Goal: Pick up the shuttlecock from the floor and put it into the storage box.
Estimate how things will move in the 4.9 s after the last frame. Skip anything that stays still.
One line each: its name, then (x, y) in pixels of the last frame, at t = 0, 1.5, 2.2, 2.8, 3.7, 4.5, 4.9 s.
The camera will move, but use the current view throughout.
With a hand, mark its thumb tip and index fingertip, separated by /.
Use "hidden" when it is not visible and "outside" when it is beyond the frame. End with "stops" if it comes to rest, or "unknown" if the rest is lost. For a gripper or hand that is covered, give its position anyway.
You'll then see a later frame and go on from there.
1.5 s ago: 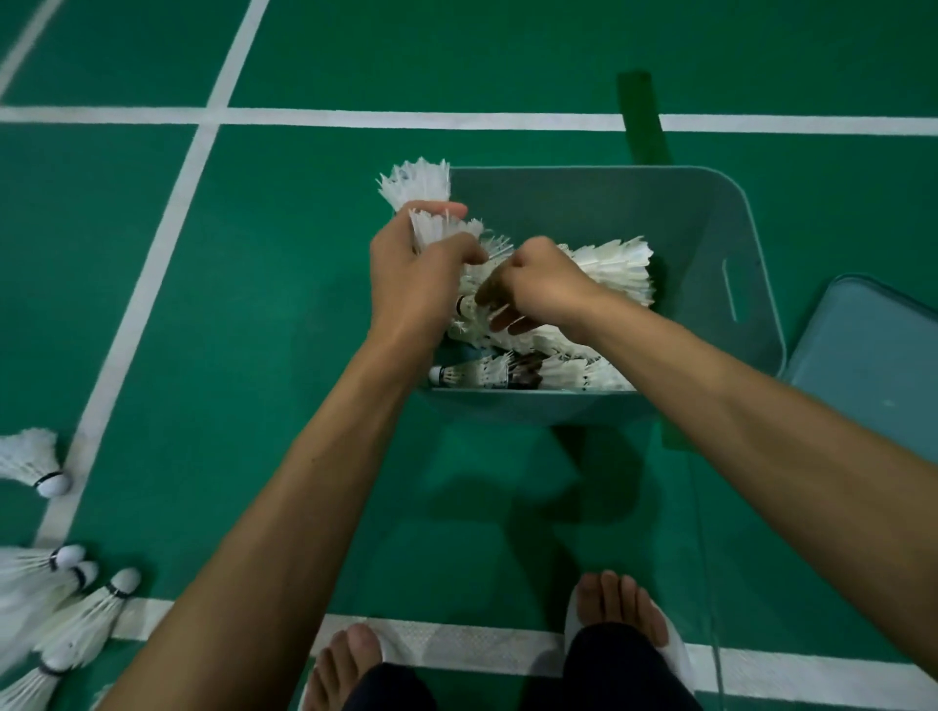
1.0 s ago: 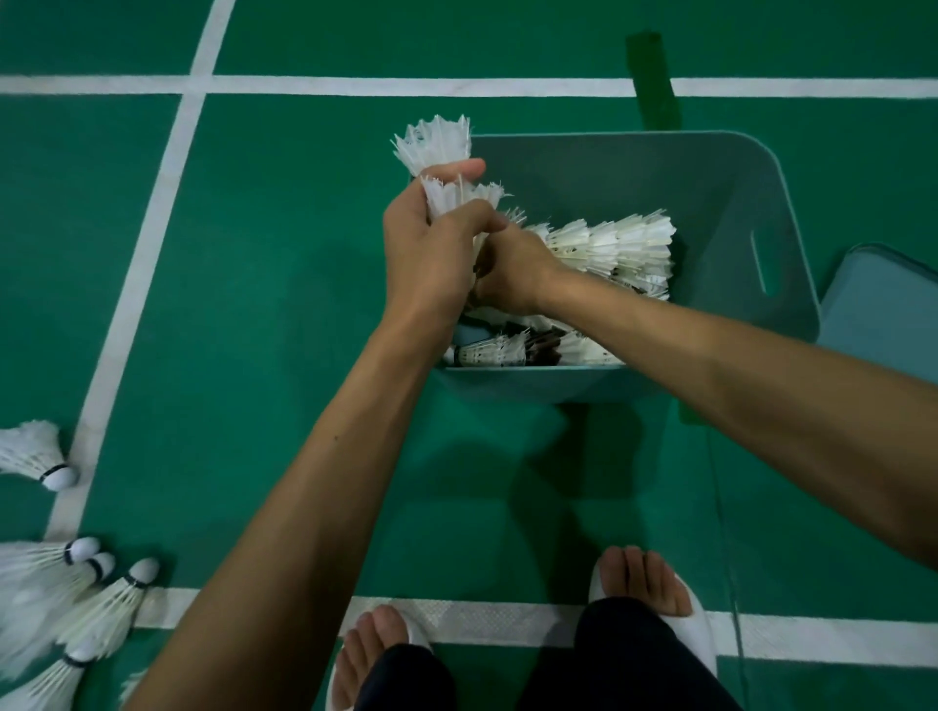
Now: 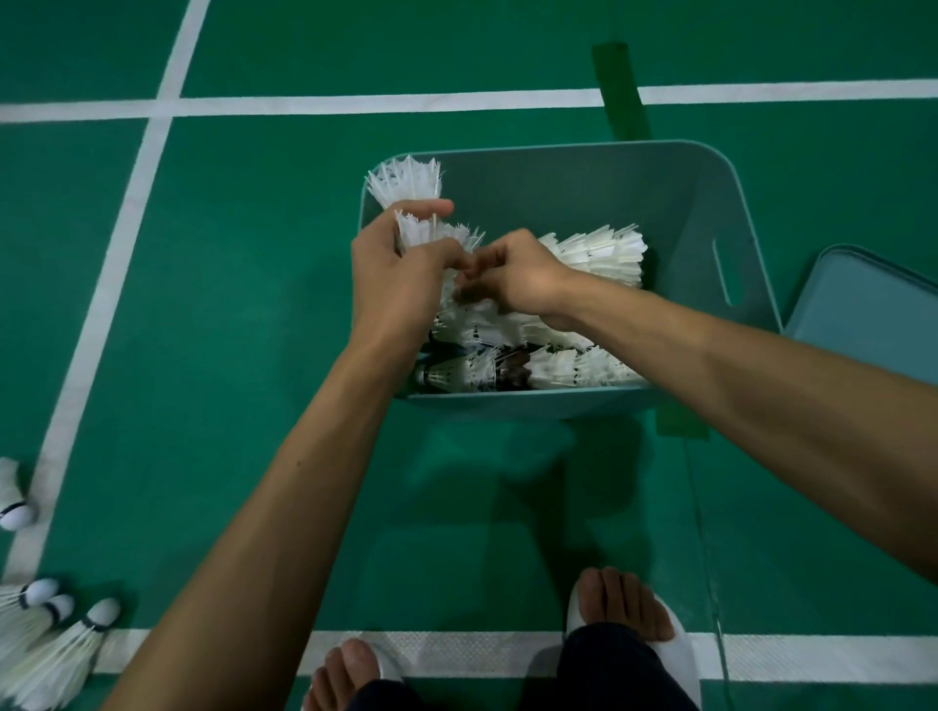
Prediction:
white feather shuttlecock: (406, 185) (442, 245) (450, 282) (452, 290) (468, 298) (500, 243) (488, 323)
white feather shuttlecock: (434, 235) (515, 292) (491, 306) (500, 318) (500, 318) hidden hidden
left hand: (459, 259)/(452, 214) (454, 271)/(425, 221) (435, 312)/(431, 278) (440, 331)/(439, 284) (468, 346)/(482, 326) (503, 302)/(470, 222) (438, 348)/(445, 351)
right hand: (460, 294)/(462, 294) (516, 292)/(525, 301) (506, 331)/(514, 328) (549, 290)/(530, 272) (514, 321)/(507, 328) (505, 268)/(518, 276) (517, 316)/(523, 327)

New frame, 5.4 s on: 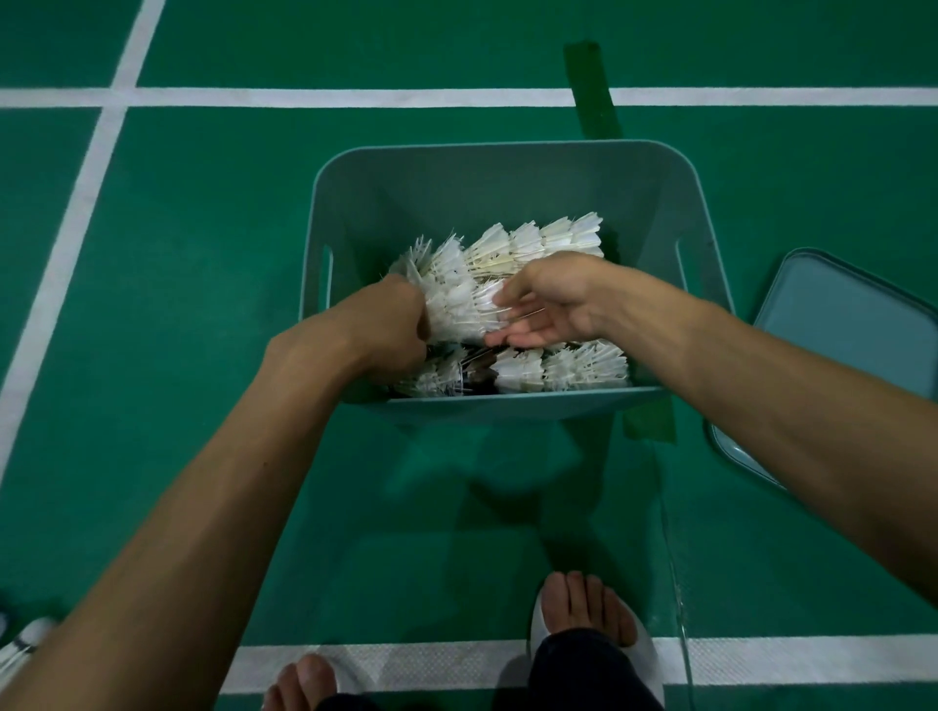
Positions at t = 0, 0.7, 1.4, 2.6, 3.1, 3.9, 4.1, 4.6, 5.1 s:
white feather shuttlecock: (472, 308) (475, 310) (472, 312) (373, 350) hidden hidden hidden hidden hidden
white feather shuttlecock: outside outside outside outside outside (35, 665) (63, 614) (23, 237) (567, 289)
white feather shuttlecock: hidden hidden hidden outside outside outside (84, 659) (14, 325) (444, 235)
white feather shuttlecock: hidden hidden hidden hidden outside outside (81, 710) (45, 414) (423, 289)
left hand: (403, 343)/(417, 345) (407, 312)/(429, 307) (409, 322)/(427, 288) (162, 487)/(147, 454) outside (74, 676)/outside (105, 633)/(43, 644) (82, 337)/(22, 315) (472, 245)/(454, 245)
right hand: (497, 309)/(496, 303) (500, 300)/(507, 304) (486, 302)/(507, 309) (55, 492)/(82, 467) outside (82, 662)/outside (70, 612)/(49, 594) (34, 274)/(80, 266) (597, 269)/(616, 287)

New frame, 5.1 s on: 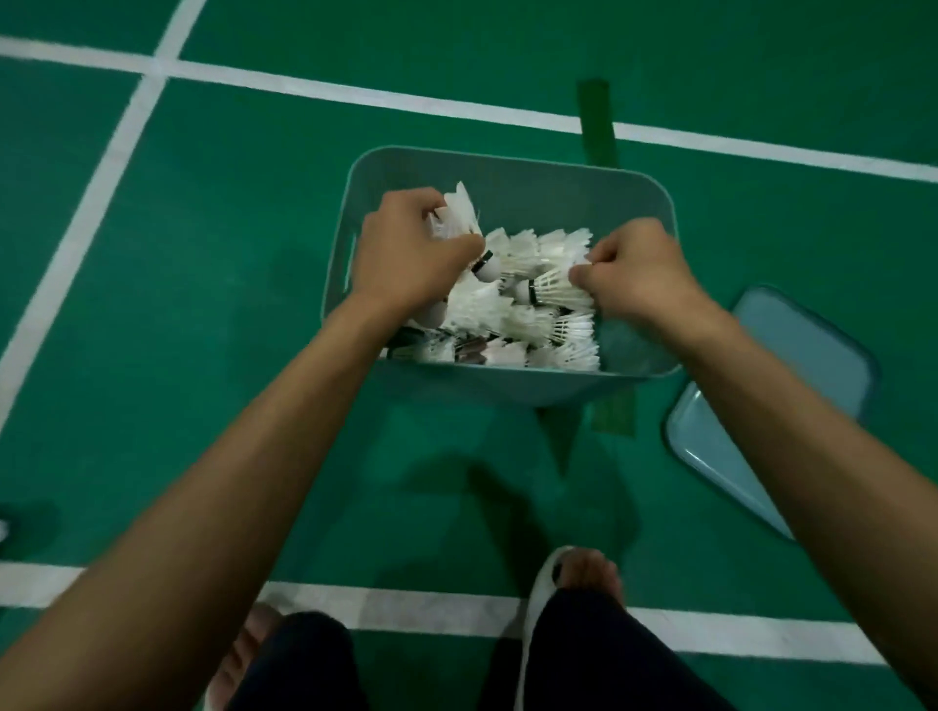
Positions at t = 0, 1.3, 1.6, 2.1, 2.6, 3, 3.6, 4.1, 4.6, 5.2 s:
white feather shuttlecock: (557, 289) (507, 307) (507, 307) hidden hidden hidden hidden hidden hidden hidden
white feather shuttlecock: (462, 227) (528, 282) (577, 269) (540, 301) (535, 310) (535, 310) (535, 310) (535, 310) (535, 310) hidden
white feather shuttlecock: (437, 271) (465, 296) (460, 292) (448, 286) (473, 290) (494, 282) (579, 315) (557, 306) (564, 307) hidden
left hand: (482, 239)/(467, 237) (518, 291)/(516, 284) (503, 288)/(469, 237) (465, 317)/(446, 269) (501, 321)/(476, 244) (513, 326)/(518, 219) (424, 333)/(421, 314) (425, 316)/(455, 286) (412, 304)/(455, 291) (314, 250)/(327, 221)
right hand: (584, 275)/(598, 293) (535, 262)/(519, 247) (595, 253)/(595, 250) (556, 285)/(567, 289) (564, 276)/(576, 278) (519, 300)/(514, 305) (610, 299)/(617, 290) (564, 302)/(567, 294) (596, 295)/(587, 299) (346, 242)/(368, 226)

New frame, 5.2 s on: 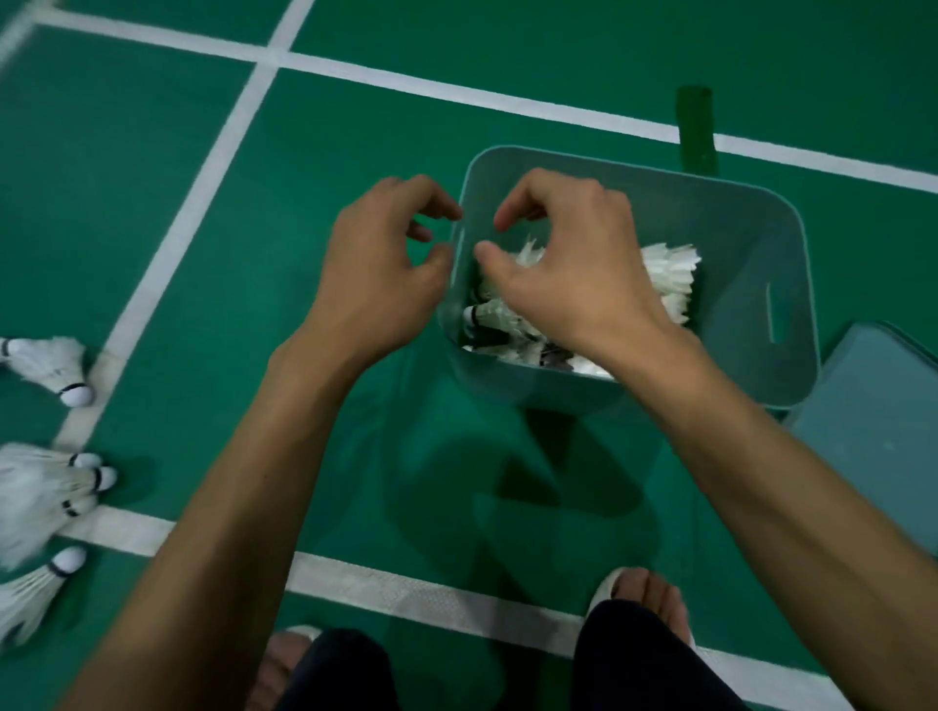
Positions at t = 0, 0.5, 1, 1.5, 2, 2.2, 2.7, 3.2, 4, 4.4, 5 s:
frayed white shuttlecock: (32, 594) (32, 594) (21, 568) (181, 512) (268, 507) (283, 478) (497, 332) (552, 302) (514, 316) (517, 320) (514, 312)
bunch of white shuttlecocks: (41, 495) (41, 495) (31, 503) (166, 439) (268, 415) (307, 384) (581, 210) (615, 221) (570, 253) (555, 261) (570, 249)
left hand: (443, 244)/(455, 216) (111, 486)/(74, 485) (20, 531)/outside (125, 498)/(93, 464) (255, 450)/(233, 428) (284, 403)/(267, 377) (589, 204)/(527, 171) (637, 248)/(601, 234) (601, 288)/(544, 249) (608, 296)/(525, 264) (584, 289)/(561, 262)
right hand: (480, 239)/(499, 225) (169, 432)/(156, 374) (74, 506)/outside (194, 444)/(154, 401) (270, 448)/(254, 394) (303, 416)/(291, 372) (572, 244)/(629, 214) (650, 280)/(648, 281) (733, 296)/(737, 269) (704, 299)/(704, 305) (603, 271)/(613, 280)

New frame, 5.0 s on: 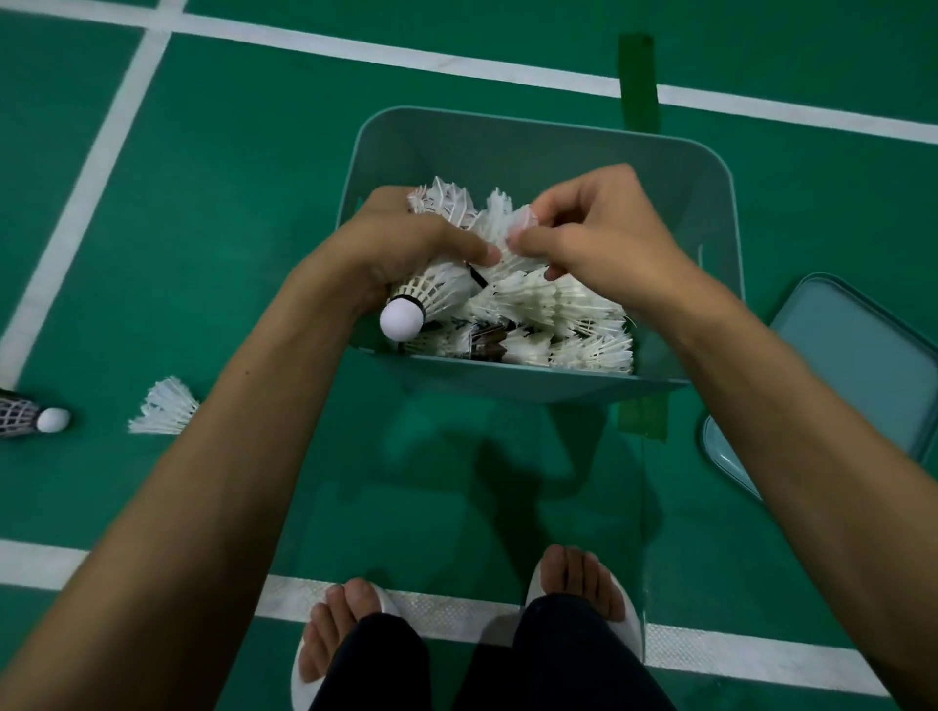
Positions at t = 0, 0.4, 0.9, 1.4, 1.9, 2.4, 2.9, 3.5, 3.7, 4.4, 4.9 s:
frayed white shuttlecock: (431, 296) (431, 242) (430, 248) (417, 269) (417, 330) (450, 257) (460, 268) (504, 302) (473, 343) (464, 339) (460, 336)
bunch of white shuttlecocks: (472, 223) (410, 143) (412, 155) (425, 175) (496, 264) (433, 334) (432, 336) hidden hidden hidden hidden
left hand: (491, 267)/(469, 238) (469, 178)/(435, 166) (471, 188)/(440, 174) (481, 222)/(454, 203) (478, 324)/(486, 270) (452, 205)/(437, 181) (477, 186)/(453, 194) (420, 259)/(440, 268) (409, 315)/(409, 314) (417, 313)/(425, 331) (410, 281)/(434, 293)
right hand: (511, 246)/(523, 255) (471, 332)/(470, 335) (445, 349)/(425, 347) (505, 279)/(500, 274) (502, 235)/(510, 248) (453, 327)/(459, 325) (525, 281)/(503, 284) (522, 294)/(533, 295) (502, 323)/(498, 326) (494, 337)/(488, 340) (511, 269)/(529, 302)

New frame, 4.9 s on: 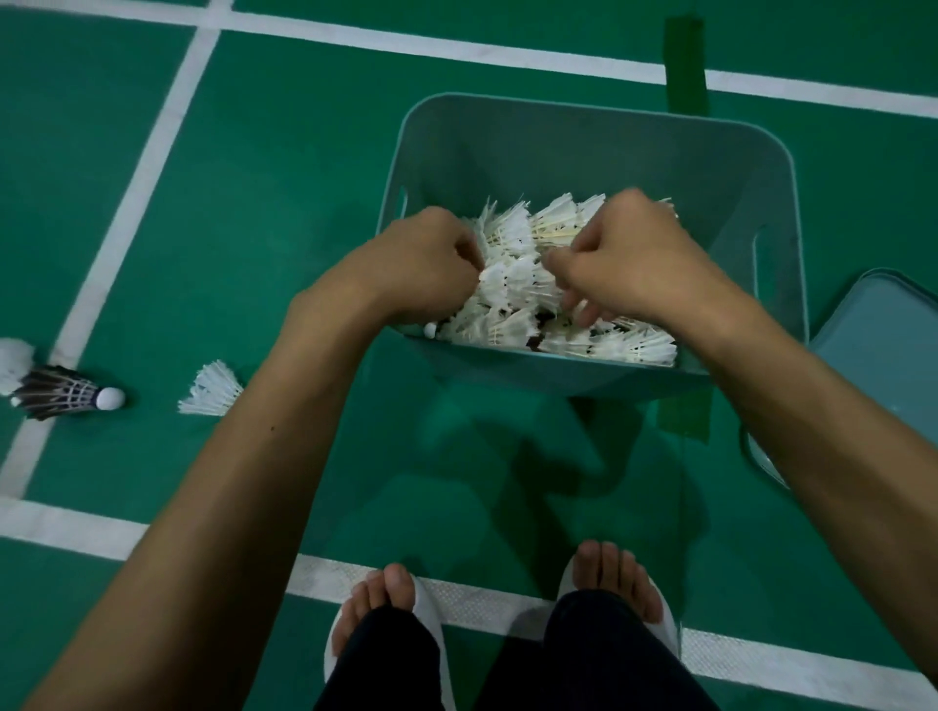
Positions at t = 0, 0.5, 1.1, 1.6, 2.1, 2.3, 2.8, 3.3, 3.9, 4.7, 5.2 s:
white feather shuttlecock: (211, 391) (211, 391) (211, 391) (202, 344) (189, 331) (180, 285) (541, 147) (569, 333) (556, 334) hidden hidden
black feather shuttlecock: (63, 393) (63, 393) (63, 393) outside (10, 356) (85, 329) (423, 208) (511, 263) (500, 268) (507, 281) (489, 261)
white feather shuttlecock: (12, 365) (12, 365) (12, 365) outside (27, 302) (101, 267) (471, 92) (549, 188) (552, 215) (606, 245) (557, 335)
white feather shuttlecock: hidden outside outside outside outside (24, 274) (393, 65) (566, 225) (566, 255) (593, 283) (551, 236)
left hand: (453, 268)/(476, 281) (207, 370)/(205, 361) (91, 346)/outside outside (17, 328)/outside (90, 299)/(56, 284) (461, 151)/(419, 124) (547, 227)/(523, 223) (537, 246)/(533, 250) (555, 263)/(552, 264) (529, 229)/(528, 229)
right hand: (555, 257)/(572, 292) (224, 382)/(224, 339) (143, 388)/(139, 311) (135, 346)/(155, 283) (127, 319)/(156, 319) (130, 269)/(157, 283) (578, 109)/(585, 162) (591, 319)/(592, 331) (617, 267)/(637, 253) (617, 254)/(629, 223) (569, 340)/(576, 326)

